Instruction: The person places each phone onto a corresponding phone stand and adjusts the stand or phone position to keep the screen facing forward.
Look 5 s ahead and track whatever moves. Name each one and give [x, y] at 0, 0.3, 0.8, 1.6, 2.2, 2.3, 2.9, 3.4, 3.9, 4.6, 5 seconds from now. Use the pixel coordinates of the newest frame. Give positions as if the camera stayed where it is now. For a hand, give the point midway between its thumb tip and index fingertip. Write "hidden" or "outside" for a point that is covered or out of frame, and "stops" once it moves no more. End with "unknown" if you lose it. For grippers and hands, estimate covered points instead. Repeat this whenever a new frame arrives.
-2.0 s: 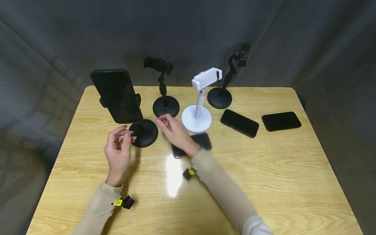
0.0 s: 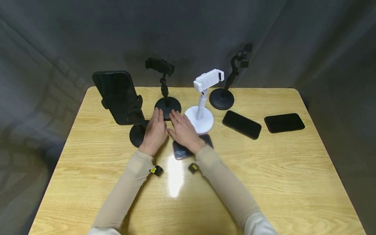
black phone stand with round base: [165, 91] [165, 91] [167, 94] [170, 100] [171, 102] [172, 103] [174, 106] [175, 108] stops
white phone stand: [202, 102] [202, 102] [202, 102] [206, 102] [208, 102] [208, 102] [210, 103] stops
left hand: [164, 116] [166, 117] [167, 120] [173, 124] [174, 127] [174, 127] [177, 131] [179, 133] [180, 134] stops
right hand: [170, 122] [170, 122] [173, 124] [178, 128] [180, 131] [180, 132] [183, 136] [185, 138] stops

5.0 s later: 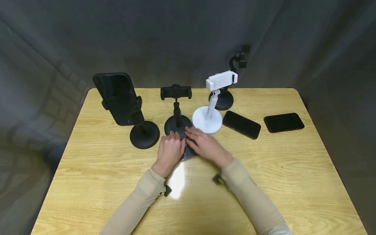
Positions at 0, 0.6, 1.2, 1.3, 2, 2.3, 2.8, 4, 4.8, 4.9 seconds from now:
left hand: [182, 136] [180, 138] [174, 147] [173, 149] [168, 156] [169, 157] [170, 156] [170, 156] [168, 152] [169, 152]
right hand: [187, 138] [187, 138] [188, 139] [189, 139] [191, 143] [192, 145] [192, 147] [183, 157] [182, 154] [182, 153]

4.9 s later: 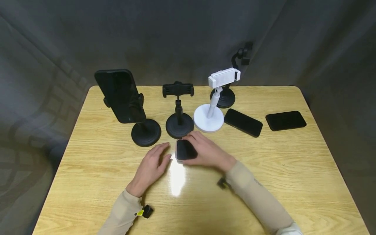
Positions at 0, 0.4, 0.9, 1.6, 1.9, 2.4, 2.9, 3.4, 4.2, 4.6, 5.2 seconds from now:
phone in pink case: [193, 149] [193, 148] [194, 146] [192, 146] [193, 148] [193, 149] [194, 149] [194, 149] [200, 145] [200, 144] [198, 147]
left hand: [171, 150] [175, 153] [185, 156] [191, 154] [194, 155] [195, 157] [194, 158] [191, 158] [187, 153] [187, 154] [190, 155]
right hand: [184, 151] [185, 150] [188, 147] [192, 144] [193, 145] [195, 146] [196, 144] [198, 141] [210, 134] [212, 134] [210, 136]

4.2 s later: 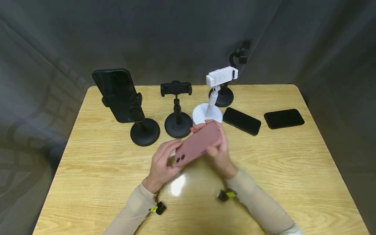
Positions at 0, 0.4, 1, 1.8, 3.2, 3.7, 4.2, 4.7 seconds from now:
phone in pink case: [198, 144] [199, 143] [196, 146] [192, 147] [182, 150] [180, 148] [180, 144] [182, 144]
right hand: [208, 133] [211, 133] [209, 135] [212, 126] [214, 127] [209, 130] [196, 138] [188, 141]

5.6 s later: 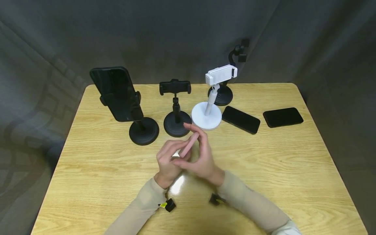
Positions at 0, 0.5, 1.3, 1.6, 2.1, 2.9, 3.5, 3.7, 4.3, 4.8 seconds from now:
phone in pink case: [189, 146] [190, 147] [193, 150] [194, 151] [195, 150] [193, 150] [196, 148] [196, 147] [198, 148] [198, 150]
left hand: [190, 146] [190, 146] [194, 156] [194, 158] [194, 160] [193, 159] [195, 157] [193, 157] [171, 123] [165, 106]
right hand: [185, 143] [184, 142] [192, 144] [195, 144] [195, 144] [194, 144] [195, 141] [196, 140] stops

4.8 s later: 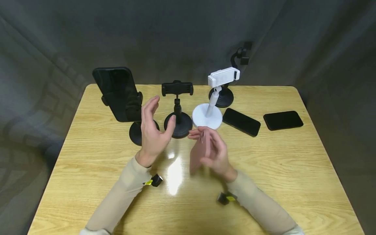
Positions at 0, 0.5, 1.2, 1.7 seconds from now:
phone in pink case: [200, 152] [197, 152] [197, 136] [193, 113]
left hand: [168, 107] [167, 88] [168, 84] [167, 85]
right hand: [200, 143] [196, 143] [196, 128] [191, 100]

